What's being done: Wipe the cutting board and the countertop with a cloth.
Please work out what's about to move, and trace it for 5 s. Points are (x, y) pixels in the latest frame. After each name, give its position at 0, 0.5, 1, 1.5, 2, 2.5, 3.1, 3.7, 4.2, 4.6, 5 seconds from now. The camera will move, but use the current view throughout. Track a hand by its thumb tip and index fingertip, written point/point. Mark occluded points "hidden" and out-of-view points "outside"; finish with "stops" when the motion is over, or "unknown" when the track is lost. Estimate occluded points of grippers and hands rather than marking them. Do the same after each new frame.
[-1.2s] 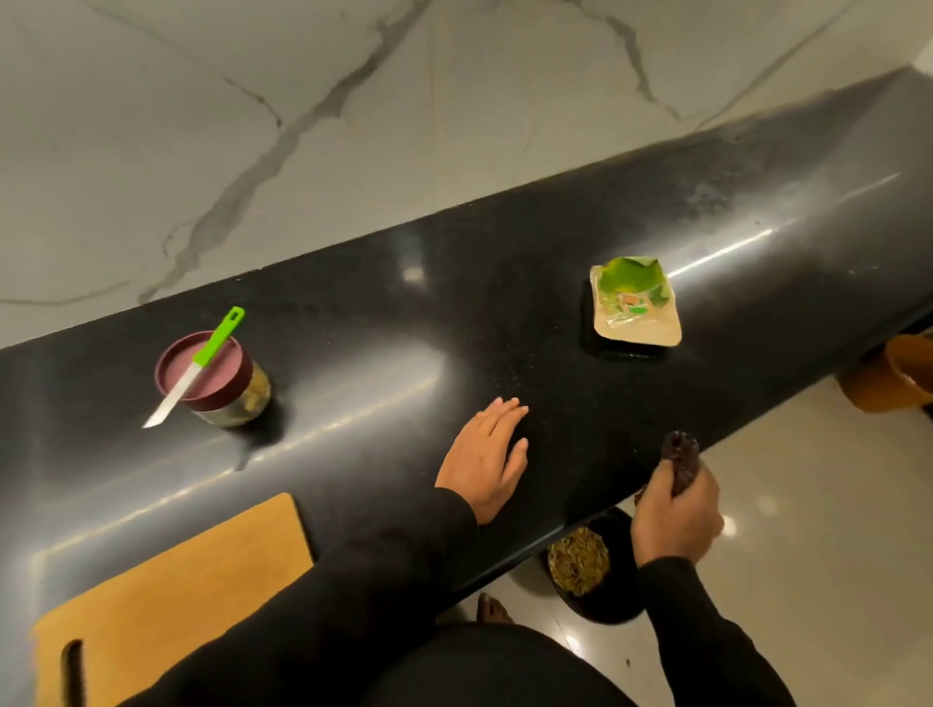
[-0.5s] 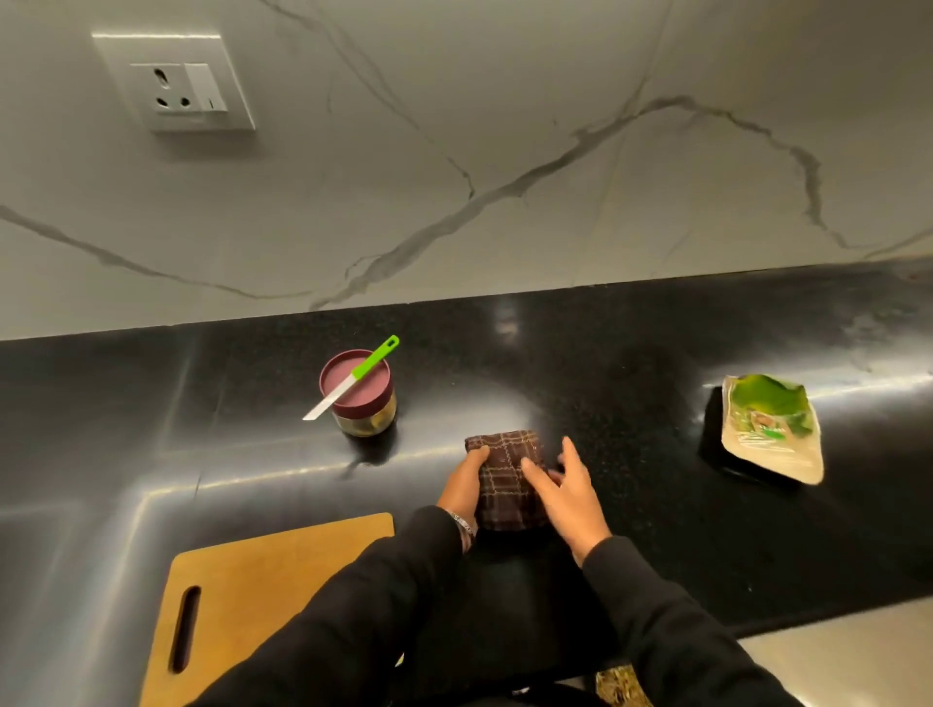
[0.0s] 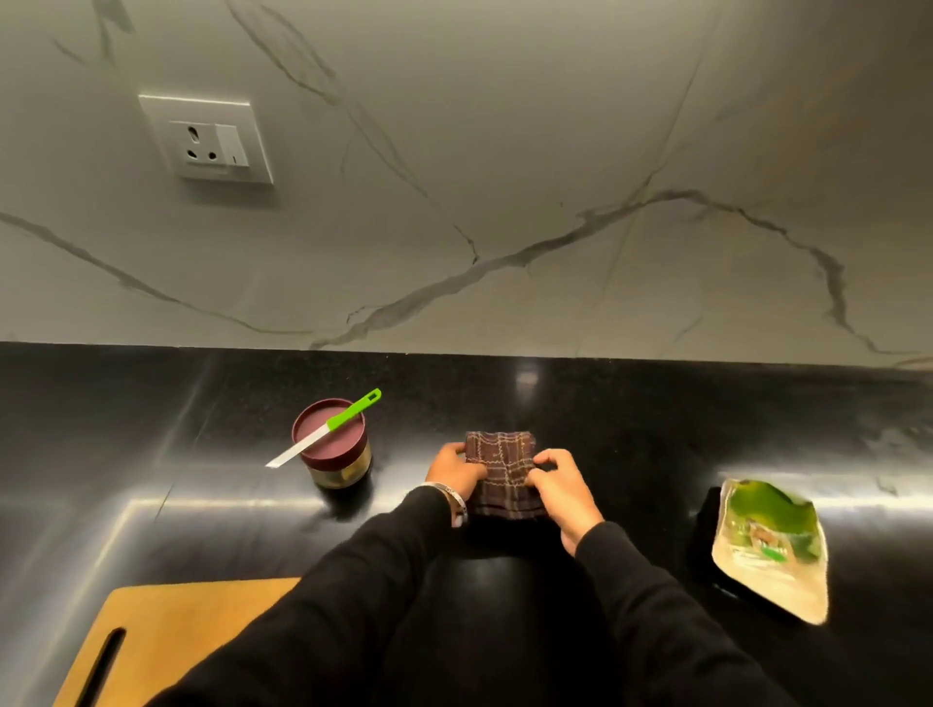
brown plaid cloth: (503, 474) (512, 389) (515, 379) stops
jar with maroon lid: (334, 445) (334, 445) (334, 445) (334, 445) (334, 445) (335, 436) (433, 365) (457, 348) stops
green-handled knife: (327, 427) (327, 427) (327, 427) (327, 427) (327, 427) (328, 422) (429, 352) (455, 335) stops
left hand: (484, 475)/(474, 453) (492, 399)/(491, 375) (500, 391)/(503, 369) (484, 423)/(478, 411) (351, 498)/(325, 498) (340, 486)/(309, 440) (422, 409)/(409, 363) (444, 393)/(434, 352) (427, 418)/(394, 386) (322, 493)/(282, 459) (209, 584)/(150, 569)
right hand: (530, 478)/(531, 460) (540, 402)/(537, 382) (539, 389)/(544, 373) (514, 403)/(513, 395) (390, 484)/(403, 443) (324, 477)/(353, 426) (422, 396)/(447, 363) (455, 383)/(470, 349) (439, 411)/(470, 374) (378, 515)/(407, 472) (311, 621)/(343, 549)

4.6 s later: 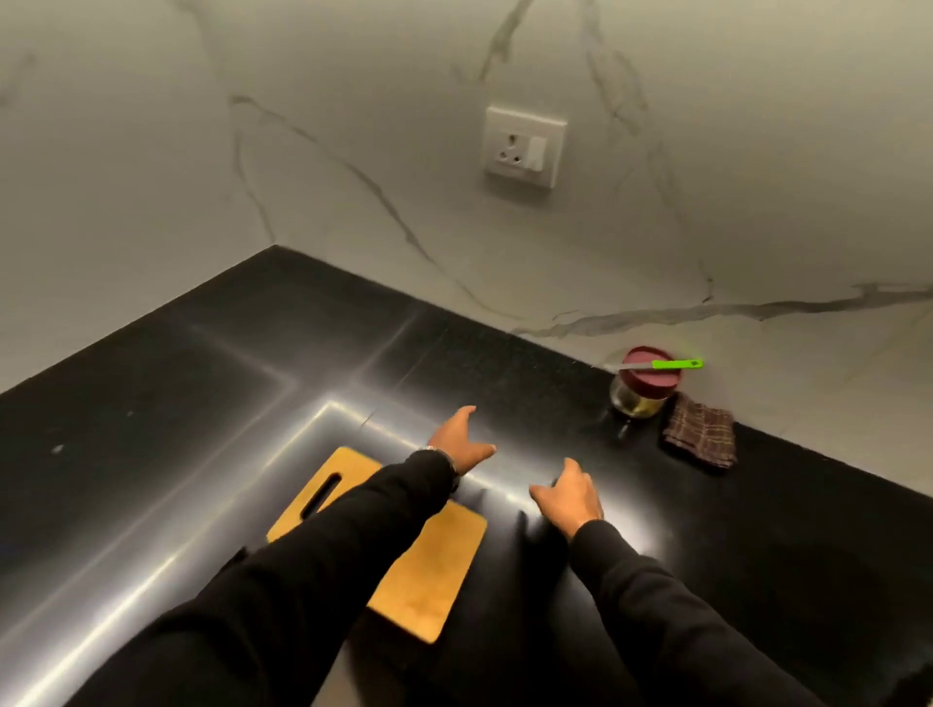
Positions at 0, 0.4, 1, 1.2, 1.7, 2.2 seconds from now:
wooden cutting board: (408, 561) (408, 561) (405, 546) (467, 520) (585, 472) (599, 458)
left hand: (494, 448)/(470, 408) (398, 474)/(364, 444) (364, 485)/(341, 495) (420, 465)/(401, 472) (532, 431)/(511, 436) (544, 428)/(524, 436)
right hand: (533, 488)/(566, 466) (458, 541)/(495, 501) (453, 543)/(489, 507) (516, 520)/(544, 493) (635, 477)/(661, 455) (645, 468)/(674, 445)

